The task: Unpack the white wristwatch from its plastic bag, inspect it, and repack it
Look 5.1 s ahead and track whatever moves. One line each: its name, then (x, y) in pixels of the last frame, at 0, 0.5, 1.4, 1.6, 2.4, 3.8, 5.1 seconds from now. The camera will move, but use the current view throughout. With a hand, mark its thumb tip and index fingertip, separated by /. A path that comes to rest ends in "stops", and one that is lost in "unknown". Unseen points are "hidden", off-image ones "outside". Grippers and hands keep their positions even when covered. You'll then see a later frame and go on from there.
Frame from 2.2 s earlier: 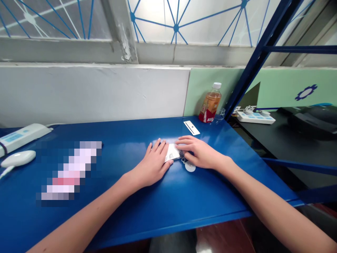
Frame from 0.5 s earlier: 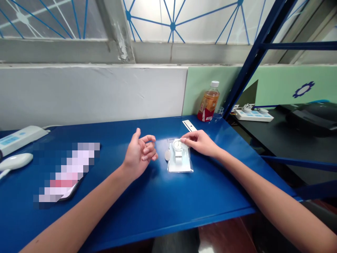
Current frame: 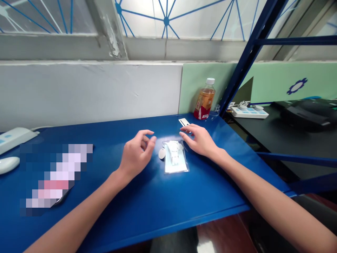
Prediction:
clear plastic bag with white card and tag: (175, 157) (172, 158) (173, 156) (174, 156) (173, 157) (169, 149) (169, 153)
left hand: (155, 137)/(154, 136) (162, 150)/(165, 143) (174, 171)/(171, 141) (173, 170)/(169, 140) (173, 174)/(167, 141) (164, 161)/(163, 141) (166, 165)/(164, 144)
right hand: (182, 134)/(180, 132) (175, 151)/(174, 143) (179, 160)/(172, 142) (182, 168)/(171, 142) (184, 173)/(175, 137) (181, 160)/(176, 137) (183, 165)/(175, 142)

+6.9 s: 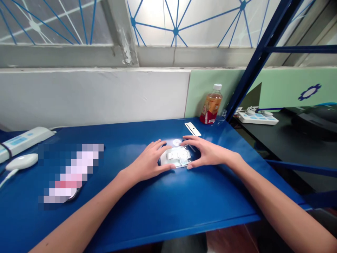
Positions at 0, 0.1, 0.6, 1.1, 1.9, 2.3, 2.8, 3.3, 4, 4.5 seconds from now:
clear plastic bag with white card and tag: (175, 157) (175, 157) (174, 157) (175, 157) (174, 156) (175, 156) (174, 158) (174, 158) (175, 157) (176, 147)
left hand: (174, 167)/(172, 147) (173, 167)/(169, 144) (172, 173)/(169, 150) (171, 172)/(168, 149) (171, 171)/(168, 149) (177, 164)/(174, 147) (176, 166)/(174, 148) (177, 167)/(176, 147) (175, 167)/(178, 147) (170, 152)/(176, 143)
right hand: (189, 170)/(181, 145) (190, 171)/(181, 144) (189, 170)/(181, 146) (189, 169)/(180, 144) (189, 168)/(182, 149) (187, 168)/(180, 146) (187, 169)/(178, 146) (186, 168)/(177, 147) (188, 170)/(180, 148) (189, 142)/(183, 144)

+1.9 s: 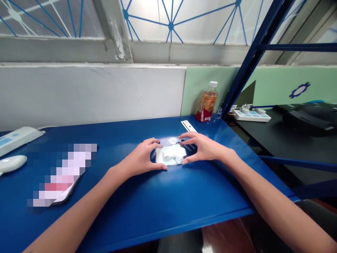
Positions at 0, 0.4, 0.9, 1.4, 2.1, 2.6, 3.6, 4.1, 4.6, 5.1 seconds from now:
clear plastic bag with white card and tag: (171, 155) (171, 154) (171, 156) (170, 156) (171, 155) (172, 145) (172, 154) stops
left hand: (167, 169)/(164, 148) (173, 162)/(171, 145) (173, 164)/(170, 146) (173, 165)/(173, 146) (171, 165)/(174, 145) (166, 151)/(172, 141) (170, 162)/(172, 147) (169, 162)/(170, 147) (170, 164)/(167, 146) (170, 164)/(167, 148)
right hand: (185, 166)/(178, 147) (183, 166)/(177, 144) (183, 167)/(174, 144) (183, 166)/(174, 145) (184, 168)/(177, 146) (185, 141)/(180, 142) (181, 163)/(175, 145) (181, 163)/(176, 146) (182, 158)/(177, 147) (181, 151)/(176, 147)

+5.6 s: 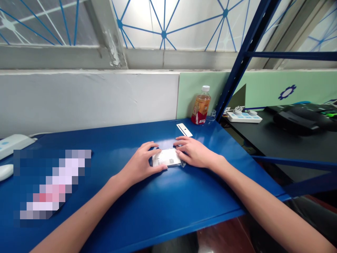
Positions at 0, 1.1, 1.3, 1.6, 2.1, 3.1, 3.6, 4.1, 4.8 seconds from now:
white wristwatch: hidden hidden hidden hidden hidden (181, 151) (183, 143) (196, 132) (171, 125)
clear plastic bag with white card and tag: (167, 157) (167, 158) (165, 157) (168, 157) (167, 155) (166, 155) (164, 153) (169, 159) (154, 155)
left hand: (166, 167)/(162, 152) (165, 168)/(162, 153) (163, 168)/(158, 153) (169, 167)/(164, 145) (169, 164)/(166, 148) (168, 164)/(164, 150) (167, 161)/(164, 147) (169, 168)/(166, 146) (176, 139)/(180, 149)
right hand: (177, 153)/(176, 156) (183, 151)/(176, 154) (184, 153)/(176, 150) (182, 155)/(176, 151) (178, 157)/(174, 151) (183, 159)/(176, 151) (183, 148)/(177, 144) (196, 118)/(197, 129) (171, 116)/(164, 119)

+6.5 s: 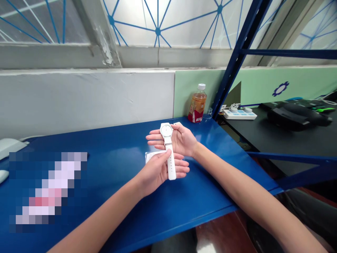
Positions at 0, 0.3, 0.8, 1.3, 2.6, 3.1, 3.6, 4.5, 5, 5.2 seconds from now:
white wristwatch: (166, 133) (167, 133) (171, 133) (171, 131) (169, 133) (176, 128) (169, 143) (171, 139) stops
left hand: (173, 149)/(183, 159) (172, 149)/(182, 158) (178, 149)/(183, 155) (175, 150)/(183, 159) (175, 152)/(180, 156) (161, 139)/(175, 144) (178, 152)/(184, 156) (179, 151)/(184, 157) (179, 151)/(183, 158) (179, 153)/(185, 160)
right hand: (169, 127)/(151, 133) (169, 126)/(152, 133) (166, 123)/(167, 131) (163, 131)/(152, 128) (172, 122)/(152, 129) (178, 111)/(174, 120) (163, 131)/(153, 136) (176, 115)/(154, 127) (181, 112)/(153, 126) (182, 112)/(153, 128)

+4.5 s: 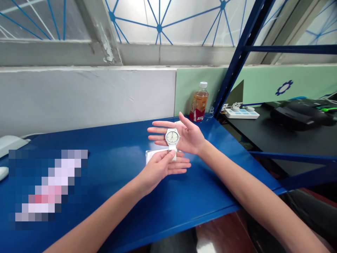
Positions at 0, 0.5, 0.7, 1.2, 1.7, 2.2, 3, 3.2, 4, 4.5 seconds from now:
white wristwatch: (172, 138) (172, 138) (174, 138) (172, 139) (162, 132) (174, 145) (179, 146) (179, 148) (176, 150) hidden
clear plastic bag with white card and tag: (151, 155) (151, 155) (151, 155) (151, 155) (151, 155) (151, 155) (164, 153) (163, 154) (166, 154) (167, 151)
left hand: (180, 150)/(184, 155) (179, 150)/(183, 157) (180, 151)/(185, 158) (179, 150)/(184, 159) (166, 142)/(168, 142) (170, 153)/(170, 133) (167, 160)/(166, 145) (167, 161)/(166, 147) (167, 161)/(166, 147) (168, 157)/(166, 145)
right hand: (177, 113)/(154, 125) (182, 110)/(153, 124) (183, 110)/(154, 126) (182, 111)/(154, 127) (176, 115)/(166, 120) (177, 141)/(174, 140) (180, 144)/(179, 141) (179, 147)/(179, 145) (182, 143)/(179, 146) (178, 148)/(170, 142)

